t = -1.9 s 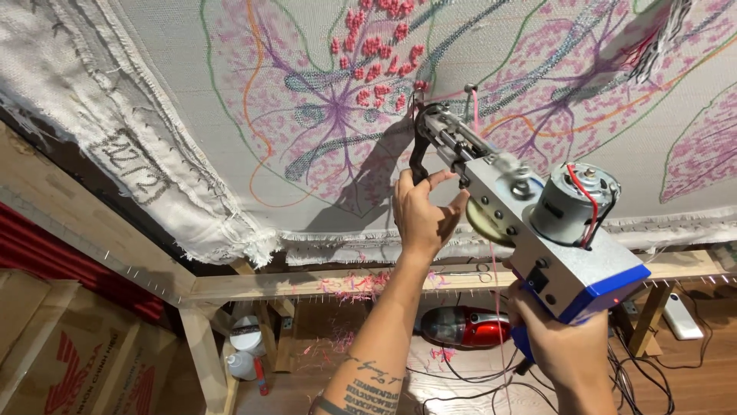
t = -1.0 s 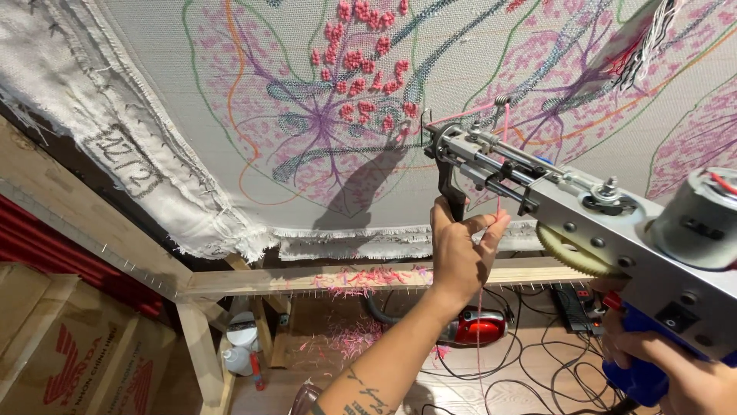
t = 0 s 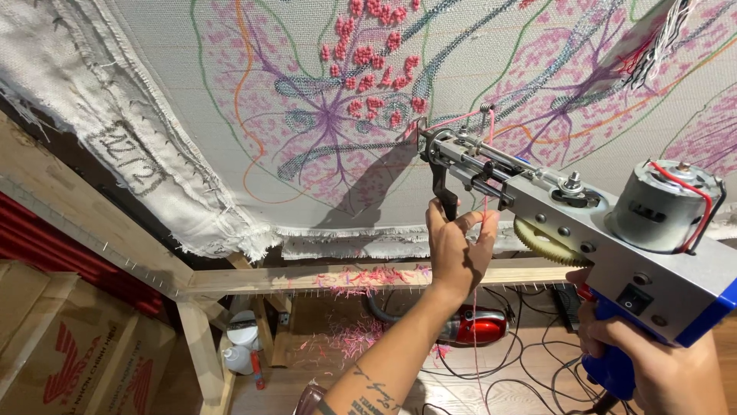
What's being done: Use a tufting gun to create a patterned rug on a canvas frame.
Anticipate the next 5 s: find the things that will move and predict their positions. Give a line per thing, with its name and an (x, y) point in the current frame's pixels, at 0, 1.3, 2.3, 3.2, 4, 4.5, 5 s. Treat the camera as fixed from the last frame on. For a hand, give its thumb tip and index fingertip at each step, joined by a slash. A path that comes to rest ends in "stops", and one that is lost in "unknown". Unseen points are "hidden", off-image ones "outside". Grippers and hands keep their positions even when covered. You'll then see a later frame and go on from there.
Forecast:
silver and blue tufting gun: (579, 226) (530, 210) (602, 232) (579, 223) (549, 218) (536, 210) (551, 211)
pink yarn strand: (477, 271) (484, 262) (487, 276) (474, 274) (469, 258) stops
left hand: (495, 219)/(490, 215) (465, 190)/(454, 165) (506, 220)/(498, 229) (500, 221)/(490, 223) (491, 212)/(470, 196) (480, 195)/(467, 181) (483, 188)/(464, 176)
right hand: (603, 332)/(600, 295) (524, 282)/(539, 254) (609, 337)/(604, 281) (593, 324)/(611, 258) (544, 306)/(586, 276) (516, 288)/(536, 249) (539, 290)/(552, 253)

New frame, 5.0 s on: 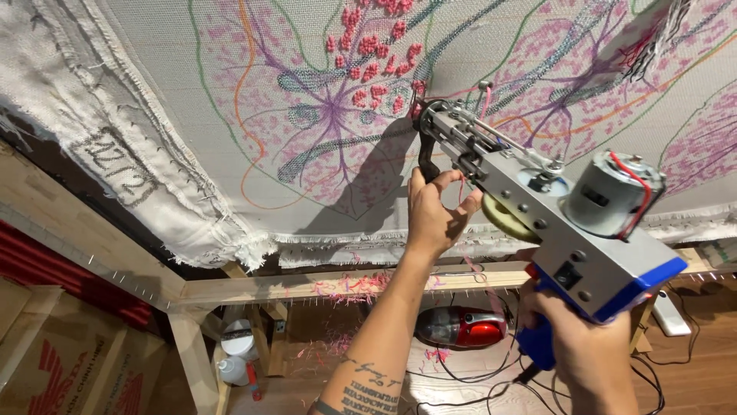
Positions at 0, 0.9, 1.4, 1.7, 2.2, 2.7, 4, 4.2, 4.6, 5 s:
silver and blue tufting gun: (550, 217) (620, 234) (630, 228) (657, 220) (649, 219) (649, 218) (650, 217) (652, 217) (648, 219) (671, 219)
pink yarn strand: (472, 263) (509, 265) (522, 261) (523, 244) (529, 249) (528, 252) (525, 252) (526, 252) (524, 250) (539, 256)
left hand: (481, 194)/(461, 181) (412, 157)/(403, 147) (417, 133)/(416, 121) (422, 147)/(397, 128) (407, 150)/(405, 142) (413, 157)/(405, 137) (408, 140)/(407, 134) (390, 127)/(385, 125) (426, 146)/(407, 123) (398, 118)/(403, 117)
right hand: (541, 297)/(553, 259) (631, 341)/(603, 281) (639, 340)/(602, 278) (653, 344)/(612, 278) (645, 336)/(606, 272) (648, 336)/(610, 273) (647, 332)/(607, 271) (650, 336)/(608, 273) (648, 337)/(606, 272) (668, 345)/(630, 279)

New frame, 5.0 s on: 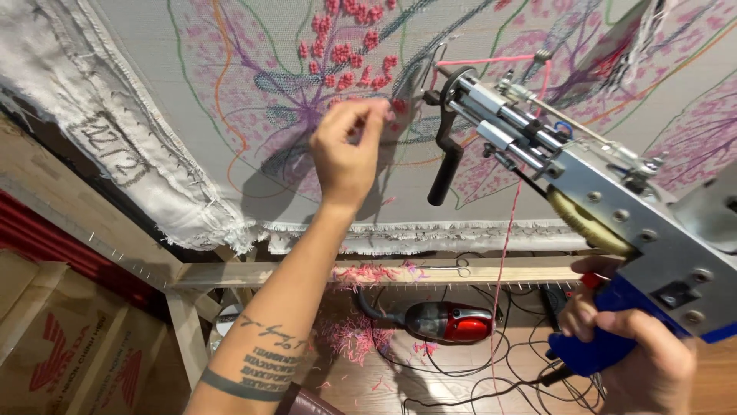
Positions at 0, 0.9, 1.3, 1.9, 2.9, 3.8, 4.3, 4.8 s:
silver and blue tufting gun: (622, 210) outside hidden hidden hidden hidden hidden hidden
pink yarn strand: (507, 242) (602, 292) hidden hidden hidden outside hidden hidden
left hand: (382, 110)/(386, 109) (641, 187)/(627, 226) unknown
right hand: (611, 322)/(585, 264) outside unknown

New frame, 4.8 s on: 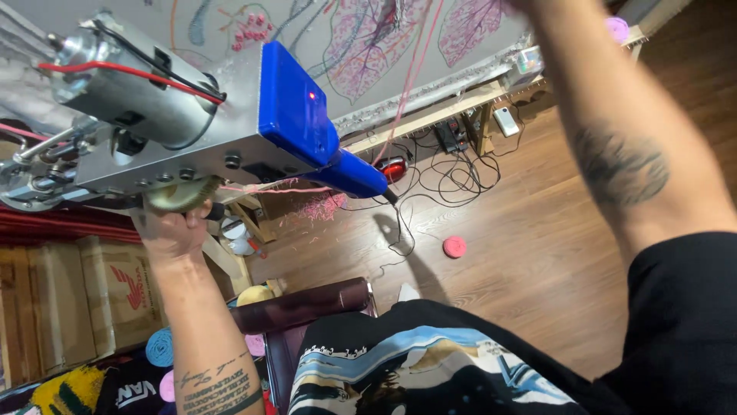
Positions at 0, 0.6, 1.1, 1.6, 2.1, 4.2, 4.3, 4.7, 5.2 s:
silver and blue tufting gun: (190, 156) (251, 122) (328, 116) (358, 119) (348, 125) hidden (176, 210) (188, 157) (251, 142)
pink yarn strand: hidden (287, 198) (266, 228) (287, 197) (288, 208) hidden (38, 255) (56, 209) (135, 173)
left hand: (163, 181)/(175, 172) (190, 166)/(197, 183) (231, 152)/(253, 159) (266, 155)/(275, 152) (272, 162)/(276, 185) unknown

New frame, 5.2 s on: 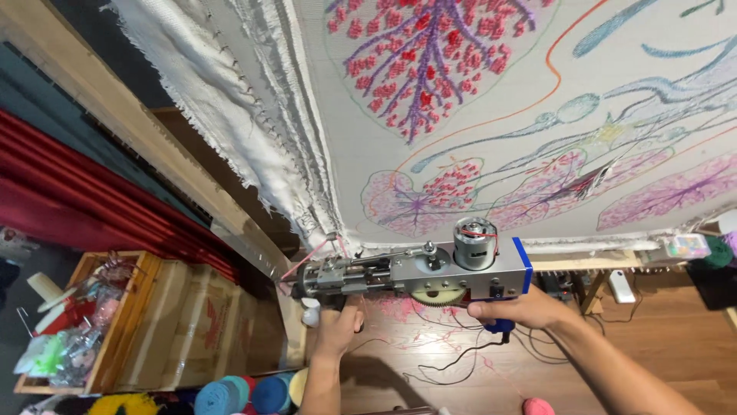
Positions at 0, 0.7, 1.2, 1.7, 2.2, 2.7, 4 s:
silver and blue tufting gun: (438, 274) (573, 302) (564, 313) (513, 305) (526, 312) (512, 310) (529, 297)
pink yarn strand: (309, 256) (472, 252) (459, 256) (423, 340) (422, 338) (413, 339) (403, 350)
left hand: (357, 296)/(358, 294) (486, 307)/(483, 307) (471, 312)/(478, 302) (433, 304)/(435, 297) (431, 301)/(435, 294) (427, 292)/(429, 293) (438, 281)/(435, 280)
right hand: (476, 313)/(483, 308) (600, 356)/(590, 339) (596, 370)/(590, 352) (554, 365)/(555, 347) (547, 378)/(541, 358) (532, 369)/(529, 354) (547, 359)/(542, 344)

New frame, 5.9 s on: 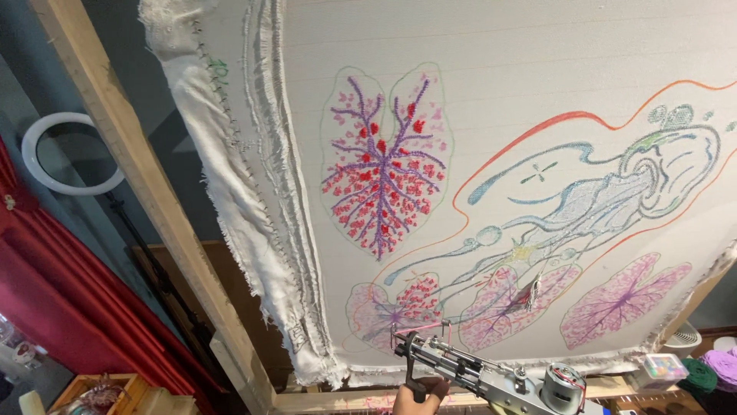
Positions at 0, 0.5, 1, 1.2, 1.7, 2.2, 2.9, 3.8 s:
silver and blue tufting gun: (518, 394) (533, 396) (535, 370) (546, 334) (538, 301) (516, 251) (503, 242) (494, 241)
pink yarn strand: (421, 327) (429, 334) (431, 313) (445, 394) (421, 360) (419, 318) (414, 303) (410, 299)
left hand: (446, 387)/(437, 386) (458, 391)/(453, 391) (459, 373)/(452, 366) (466, 339)/(461, 333) (449, 289)/(452, 295) (442, 244)/(443, 251) (436, 235)/(439, 246) (428, 233)/(434, 239)

